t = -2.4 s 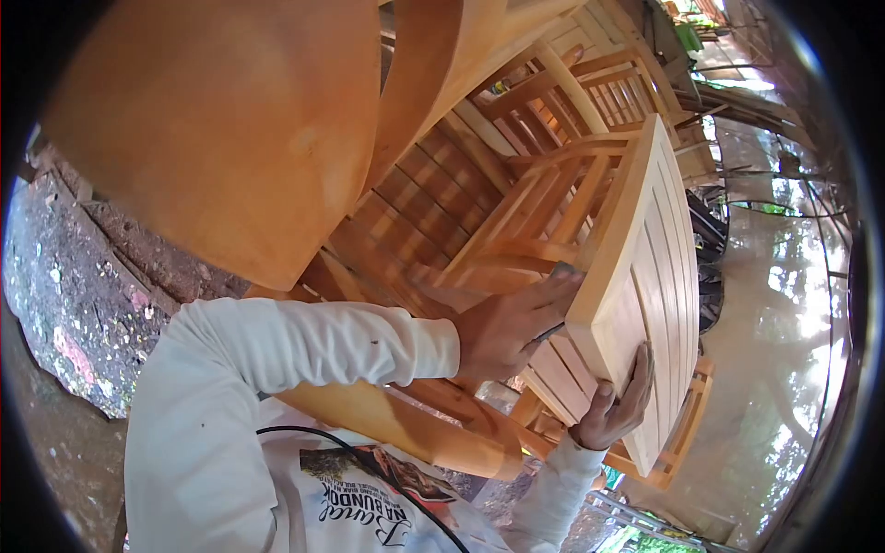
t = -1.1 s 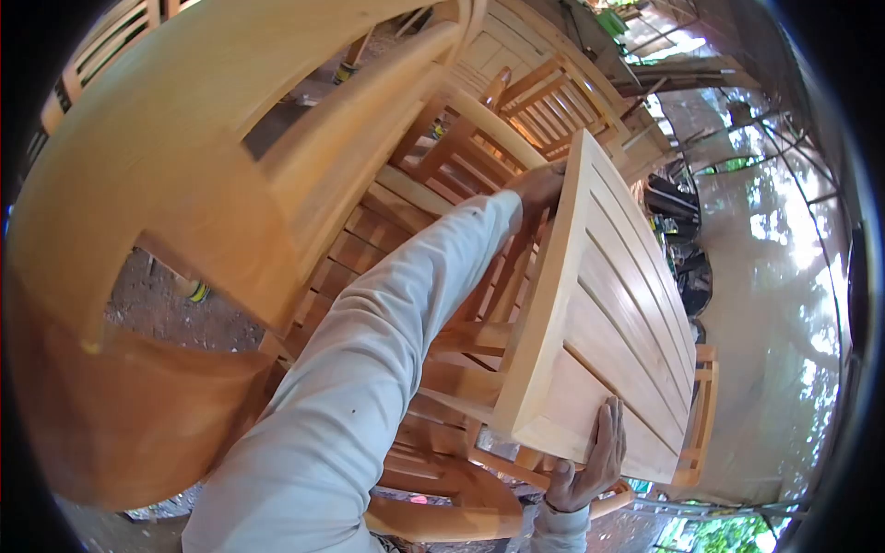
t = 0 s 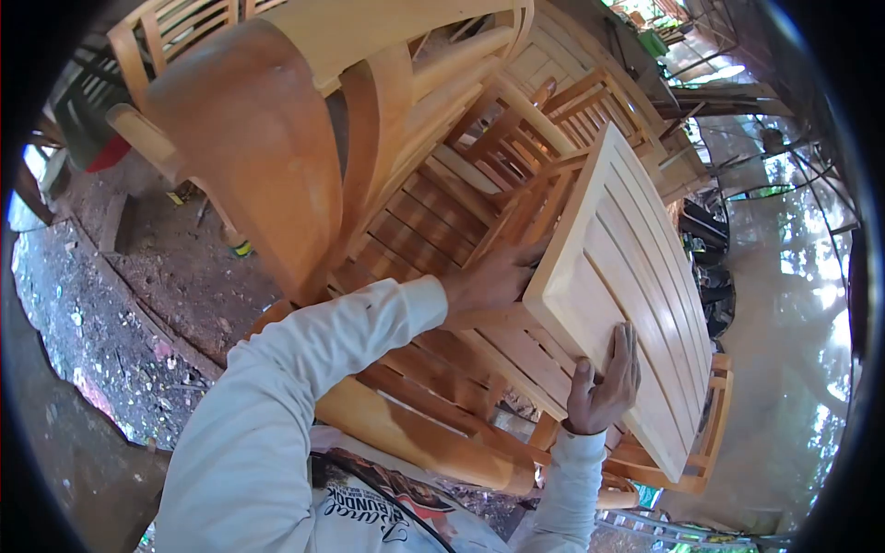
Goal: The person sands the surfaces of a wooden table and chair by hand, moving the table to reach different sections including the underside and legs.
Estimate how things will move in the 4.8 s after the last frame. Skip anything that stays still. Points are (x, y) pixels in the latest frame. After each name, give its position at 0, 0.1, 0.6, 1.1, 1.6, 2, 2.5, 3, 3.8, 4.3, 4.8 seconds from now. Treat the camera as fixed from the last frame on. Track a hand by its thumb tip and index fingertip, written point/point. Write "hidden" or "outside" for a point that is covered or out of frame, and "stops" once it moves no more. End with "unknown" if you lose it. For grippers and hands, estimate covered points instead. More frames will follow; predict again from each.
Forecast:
dark gray sandpaper piece: (534, 261) (521, 282) (506, 301) (506, 316) (509, 302) (523, 279) (522, 274) (517, 285) (527, 259) (533, 245) (535, 230)
left hand: (557, 269)/(573, 247) (544, 290)/(566, 265) (529, 302)/(547, 280) (518, 316)/(539, 297) (526, 308)/(547, 285) (527, 292)/(559, 262) (536, 290)/(553, 265) (531, 291)/(554, 260) (553, 261)/(568, 244) (549, 259)/(561, 240) (549, 249)/(553, 220)

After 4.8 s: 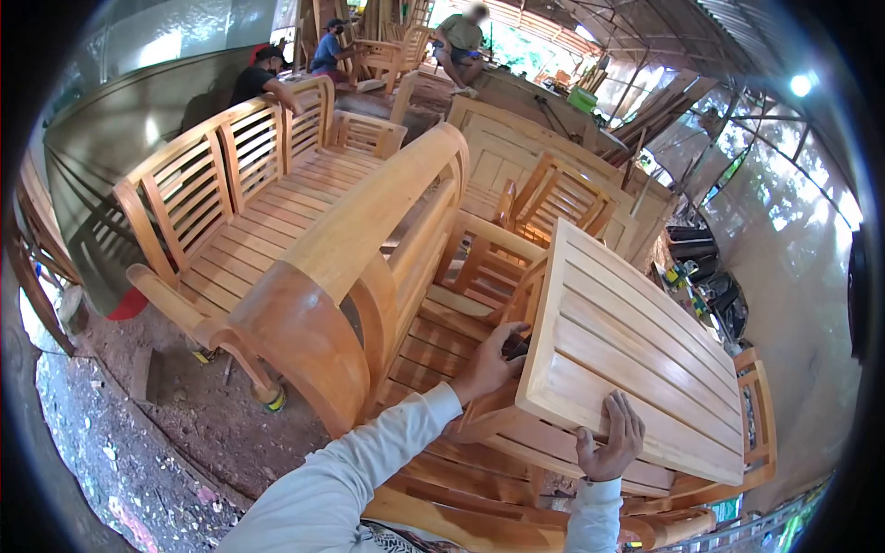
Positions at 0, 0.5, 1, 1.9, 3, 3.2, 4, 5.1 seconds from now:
dark gray sandpaper piece: (514, 346) (513, 358) (509, 373) (495, 372) (465, 446) stops
left hand: (529, 356)/(527, 332) (518, 343)/(507, 339) (513, 373)/(520, 356) (504, 379)/(503, 355) (450, 417)/(450, 407) (450, 422)/(447, 411) (459, 428)/(454, 405) (469, 444)/(465, 432)
right hand: (581, 425)/(612, 401) (583, 426)/(612, 402) (583, 426)/(612, 402) (584, 426)/(612, 403) (472, 446)/(478, 438) (467, 447)/(475, 433) (474, 438)/(476, 447) (474, 442)/(475, 439)

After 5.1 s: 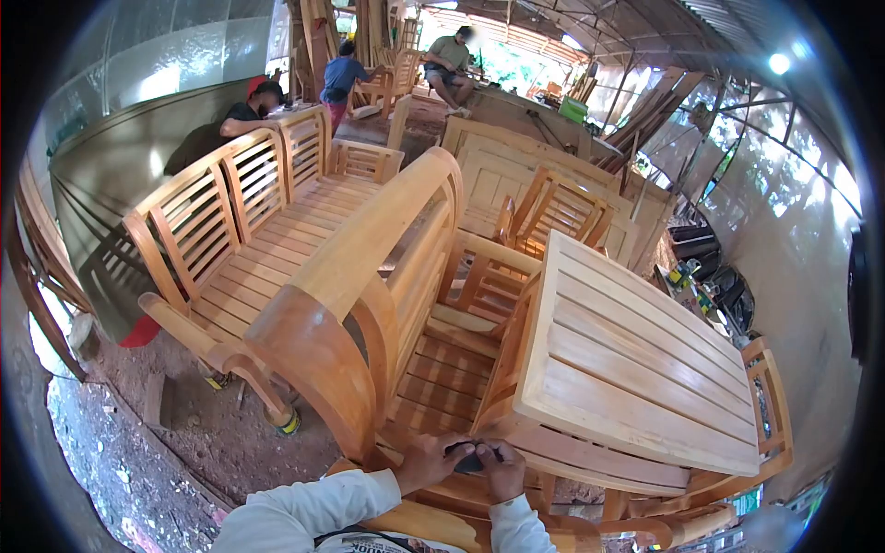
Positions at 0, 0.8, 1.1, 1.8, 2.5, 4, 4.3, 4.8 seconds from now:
left hand: (472, 449)/(469, 438) (468, 446)/(466, 440) (464, 437)/(464, 439) (466, 442)/(460, 438) (464, 439)/(460, 438) (464, 451)/(472, 421) (460, 445)/(474, 427) (450, 434)/(464, 427)

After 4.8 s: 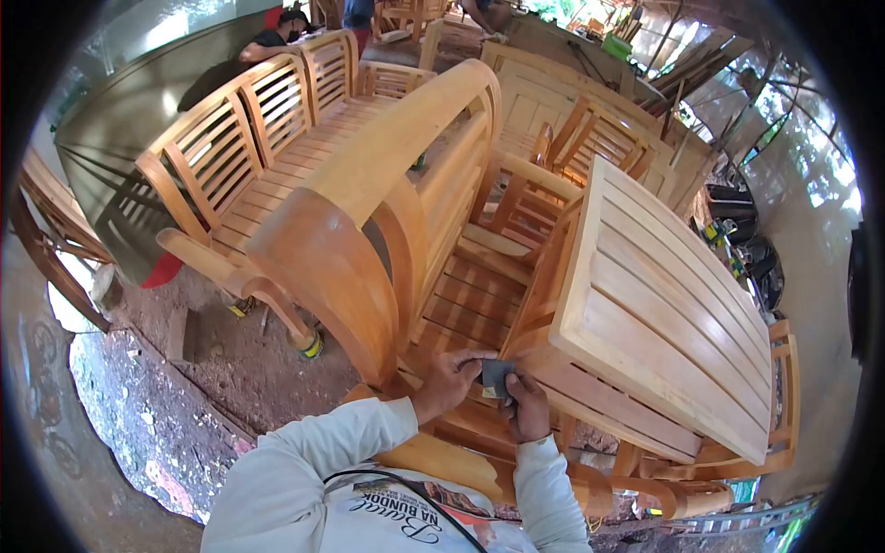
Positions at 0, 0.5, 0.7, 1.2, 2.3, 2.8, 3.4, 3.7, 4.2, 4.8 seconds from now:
dark gray sandpaper piece: (496, 377) (495, 378) (495, 382) (491, 392) (495, 392) (501, 383) (524, 260) (557, 219) hidden hidden
left hand: (476, 363)/(492, 356) (476, 358)/(487, 359) (480, 358)/(483, 367) (488, 370)/(482, 373) (494, 375)/(491, 378) (498, 374)/(500, 372) (525, 265)/(526, 248) (558, 218)/(560, 208) (594, 186)/(594, 177) (592, 189)/(596, 180)
right hand: (511, 375)/(502, 370) (508, 376)/(502, 376) (506, 379)/(501, 379) (506, 375)/(500, 381) (517, 378)/(513, 385) (512, 380)/(511, 381) (666, 391)/(669, 379) (676, 346)/(679, 337) stops

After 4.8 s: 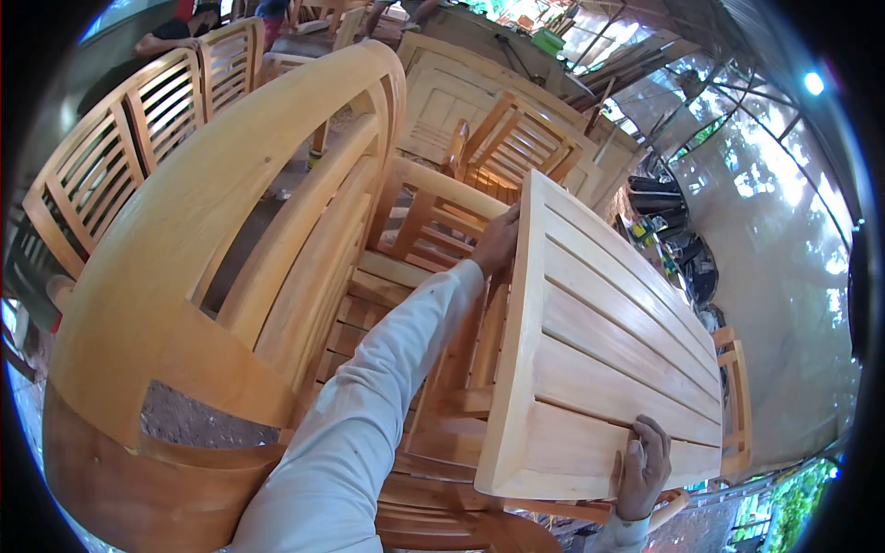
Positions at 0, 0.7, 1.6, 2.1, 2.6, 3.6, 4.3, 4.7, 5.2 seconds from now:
dark gray sandpaper piece: hidden hidden (487, 233) (489, 228) (495, 221) hidden (507, 249) (497, 249) (501, 259)
left hand: (527, 218)/(531, 203) (528, 210)/(533, 195) (495, 240)/(501, 227) (496, 235)/(499, 224) (504, 222)/(511, 215) (529, 219)/(535, 206) (519, 249)/(524, 224) (498, 254)/(503, 235) (498, 258)/(505, 240)

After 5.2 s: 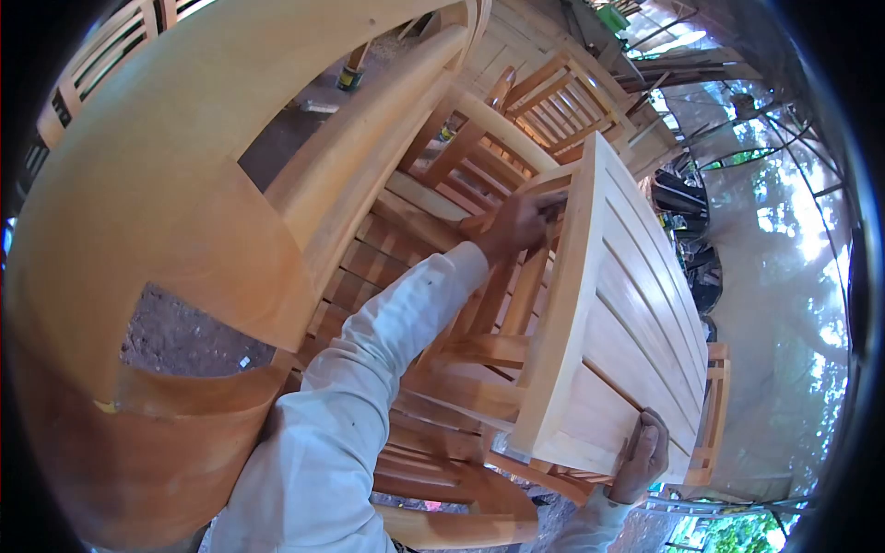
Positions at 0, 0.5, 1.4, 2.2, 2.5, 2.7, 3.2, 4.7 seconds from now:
dark gray sandpaper piece: (552, 210) (553, 205) (482, 231) (491, 230) (506, 218) (468, 218) (493, 215) (457, 213)
left hand: (549, 208)/(559, 193) (544, 207)/(553, 191) (485, 233)/(490, 227) (502, 224)/(511, 219) (498, 222)/(503, 211) (478, 223)/(480, 212) (498, 213)/(504, 199) (457, 216)/(461, 210)

